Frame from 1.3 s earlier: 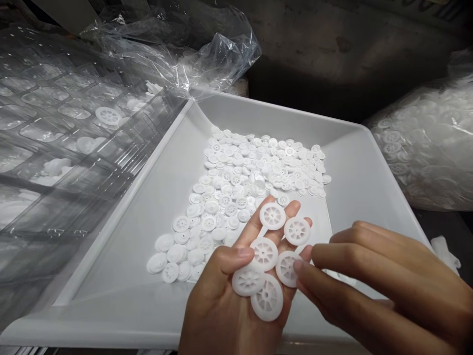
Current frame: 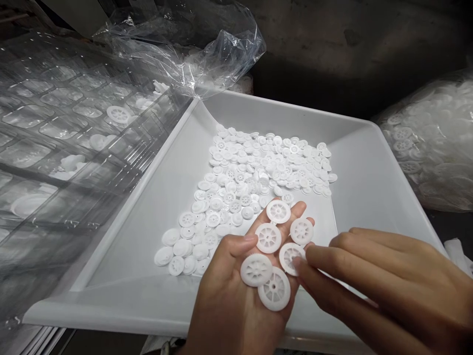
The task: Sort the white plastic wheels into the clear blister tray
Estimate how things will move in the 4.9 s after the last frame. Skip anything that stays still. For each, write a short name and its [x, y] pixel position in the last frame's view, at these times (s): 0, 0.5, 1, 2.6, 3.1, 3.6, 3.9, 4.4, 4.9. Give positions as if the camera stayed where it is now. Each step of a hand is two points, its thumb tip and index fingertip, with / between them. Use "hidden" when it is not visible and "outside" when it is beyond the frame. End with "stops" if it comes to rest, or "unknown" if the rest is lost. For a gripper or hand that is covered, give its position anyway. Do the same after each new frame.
handful of white plastic wheels: [276, 253] [276, 252] [277, 251] hidden hidden [276, 242] [275, 241] [278, 240] [281, 242]
right hand: [338, 275]/[326, 295] [334, 282]/[319, 295] [325, 256]/[303, 243] [317, 274]/[309, 290] [297, 310]/[291, 297] [304, 305]/[310, 309] [317, 300]/[328, 317] unknown

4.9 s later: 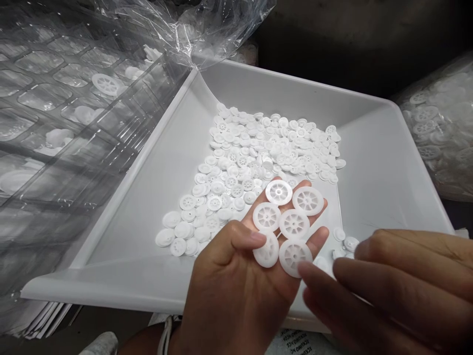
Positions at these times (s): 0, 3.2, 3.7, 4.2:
handful of white plastic wheels: [286, 226] [281, 221] [362, 222] [331, 260]
left hand: [274, 228]/[282, 177] [262, 204]/[272, 182] [389, 289]/[425, 220] [298, 230]/[274, 171]

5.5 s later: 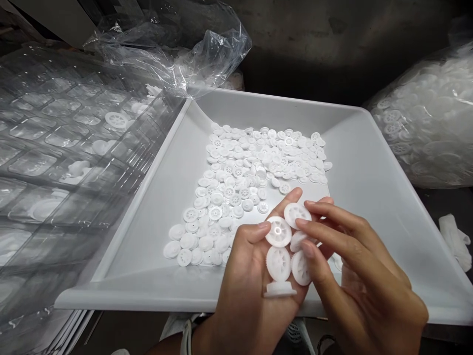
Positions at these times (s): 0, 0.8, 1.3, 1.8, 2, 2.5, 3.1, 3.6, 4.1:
handful of white plastic wheels: [287, 249] [293, 254] [292, 255] [289, 250] [294, 251] [289, 246] [280, 243] stops
left hand: [273, 217]/[299, 192] [281, 222]/[313, 193] [283, 219]/[307, 191] [282, 219]/[294, 194] [286, 220]/[298, 195] [282, 221]/[290, 196] [275, 218]/[278, 193] [274, 209]/[281, 186] [285, 233]/[276, 193]
right hand: [307, 247]/[297, 229] [313, 249]/[311, 234] [311, 246]/[315, 256] [303, 243]/[306, 243] [319, 236]/[322, 239] [299, 266]/[308, 256] [310, 262]/[297, 258] [304, 273]/[306, 263] [279, 283]/[274, 277]

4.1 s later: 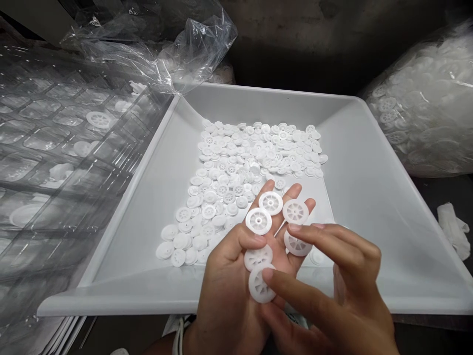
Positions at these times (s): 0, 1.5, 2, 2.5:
handful of white plastic wheels: [275, 240] [277, 239] [280, 239] [323, 247]
left hand: [273, 230]/[268, 189] [267, 213]/[292, 186] [261, 206]/[279, 176] unknown
right hand: [270, 282]/[264, 276] [290, 284]/[269, 290] [364, 278]/[377, 215] [356, 224]/[331, 162]

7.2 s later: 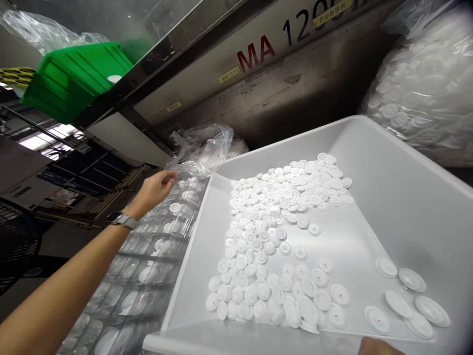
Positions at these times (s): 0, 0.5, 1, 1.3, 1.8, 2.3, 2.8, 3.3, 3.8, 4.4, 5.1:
handful of white plastic wheels: hidden hidden [248, 335] [243, 294] [241, 291] [239, 312] [261, 275] [271, 279] [264, 276] stops
white spoked plastic wheel: hidden hidden hidden hidden hidden [308, 313] [293, 223] [290, 237] [287, 266] [285, 267] [281, 268]

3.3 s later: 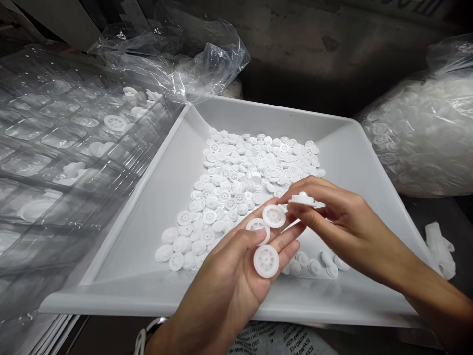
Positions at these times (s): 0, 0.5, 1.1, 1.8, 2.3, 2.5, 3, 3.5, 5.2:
handful of white plastic wheels: [266, 238] [259, 234] [263, 236] [265, 236] [268, 238] [269, 238] [268, 236] [266, 237] [272, 253]
white spoked plastic wheel: [306, 201] [294, 227] [287, 228] [286, 228] [287, 231] [286, 230] [285, 229] [284, 229] [292, 240]
left hand: [269, 223]/[274, 200] [259, 218]/[266, 198] [263, 222]/[269, 199] [259, 227]/[268, 196] [263, 226]/[265, 196] [261, 222]/[264, 196] [258, 219]/[265, 194] [255, 218]/[268, 198] [280, 264]/[280, 202]
right hand: [291, 206]/[290, 219] [285, 234]/[302, 273] [281, 239]/[309, 287] [286, 240]/[315, 297] [288, 249]/[287, 220] [285, 254]/[280, 224] [285, 248]/[282, 225] [286, 255]/[281, 207] [294, 222]/[291, 213]

